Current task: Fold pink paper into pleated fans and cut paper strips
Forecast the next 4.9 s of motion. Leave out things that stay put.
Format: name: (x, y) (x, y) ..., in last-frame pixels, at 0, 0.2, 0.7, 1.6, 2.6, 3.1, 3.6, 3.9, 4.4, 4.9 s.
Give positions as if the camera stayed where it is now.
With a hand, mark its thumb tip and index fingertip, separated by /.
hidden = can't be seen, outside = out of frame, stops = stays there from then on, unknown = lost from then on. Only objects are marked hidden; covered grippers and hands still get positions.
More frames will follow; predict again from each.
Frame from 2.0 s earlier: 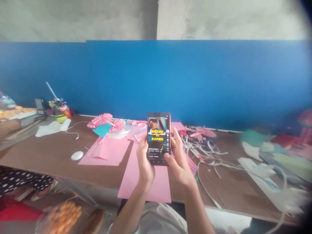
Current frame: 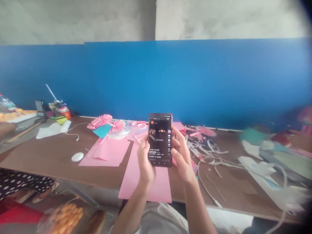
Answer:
right hand: (172, 148)/(173, 129) (172, 148)/(173, 129) (172, 147)/(173, 129) (170, 147)/(172, 129) (170, 147)/(172, 129) (170, 147)/(172, 128) (165, 152)/(172, 128) (164, 158)/(172, 129) (163, 160)/(172, 129) (166, 160)/(166, 136)

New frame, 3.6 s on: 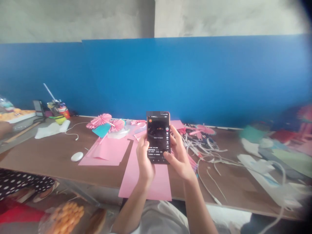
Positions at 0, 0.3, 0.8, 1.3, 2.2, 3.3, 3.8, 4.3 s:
right hand: (165, 151)/(171, 126) (163, 156)/(171, 127) (162, 159)/(171, 128) (165, 159)/(165, 134) (166, 150)/(164, 134) (160, 150)/(158, 132) (164, 147)/(166, 126) (168, 146)/(172, 125)

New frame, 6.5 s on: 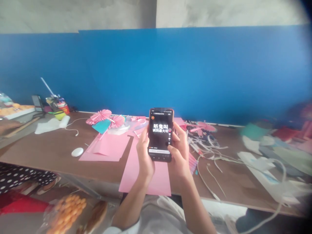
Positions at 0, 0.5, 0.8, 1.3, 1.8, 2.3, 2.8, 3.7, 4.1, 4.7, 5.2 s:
left hand: (147, 136)/(147, 122) (149, 135)/(149, 121) (149, 136)/(150, 122) (150, 136)/(151, 123) (152, 137)/(151, 124) (154, 137)/(150, 124) (153, 137)/(150, 124) (154, 137)/(155, 127) (155, 134)/(158, 134) (158, 133)/(160, 137) (158, 132)/(163, 131)

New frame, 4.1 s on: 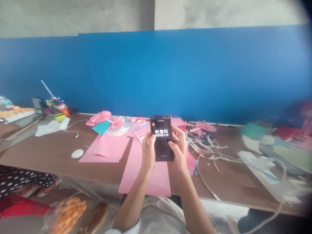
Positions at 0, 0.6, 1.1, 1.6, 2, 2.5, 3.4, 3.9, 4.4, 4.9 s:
smartphone: (162, 138) (164, 138) (164, 138) (164, 138) (166, 138) (168, 138) stops
left hand: (154, 135)/(158, 135) (157, 134)/(159, 137) (158, 133)/(162, 132) (156, 133)/(161, 131) (159, 134)/(164, 130) (162, 135)/(166, 127) (161, 138)/(164, 128) (163, 142)/(167, 128) stops
right hand: (170, 141)/(173, 129) (170, 140)/(175, 130) (171, 139)/(176, 130) (171, 139)/(175, 130) (173, 139)/(177, 130) (175, 139)/(179, 130) (177, 139)/(180, 129) stops

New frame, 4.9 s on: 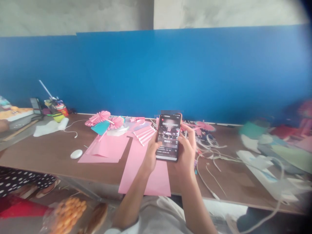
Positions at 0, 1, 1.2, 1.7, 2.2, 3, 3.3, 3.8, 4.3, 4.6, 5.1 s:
smartphone: (169, 136) (163, 137) (162, 137) (159, 136) stops
left hand: (162, 141)/(165, 128) (155, 138)/(158, 130) (153, 137)/(158, 129) (148, 134)/(154, 126) (150, 136)/(153, 127) (151, 135)/(153, 127) (150, 133)/(156, 129) (150, 133)/(156, 129) (151, 133)/(156, 129) (150, 133)/(157, 130) (148, 133)/(155, 130)
right hand: (178, 138)/(182, 128) (169, 140)/(166, 132) (169, 139)/(179, 121) (163, 153)/(170, 125) stops

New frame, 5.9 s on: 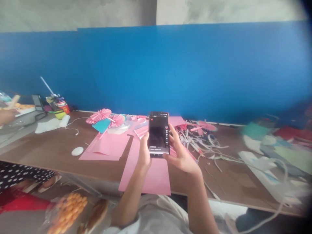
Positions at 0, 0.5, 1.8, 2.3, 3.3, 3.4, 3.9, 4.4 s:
right hand: (164, 154)/(171, 124) (164, 155)/(171, 124) (158, 153)/(169, 124) (164, 153)/(169, 124) (157, 150)/(166, 124) (156, 150)/(166, 124) (157, 147)/(165, 124) (161, 144)/(164, 125)

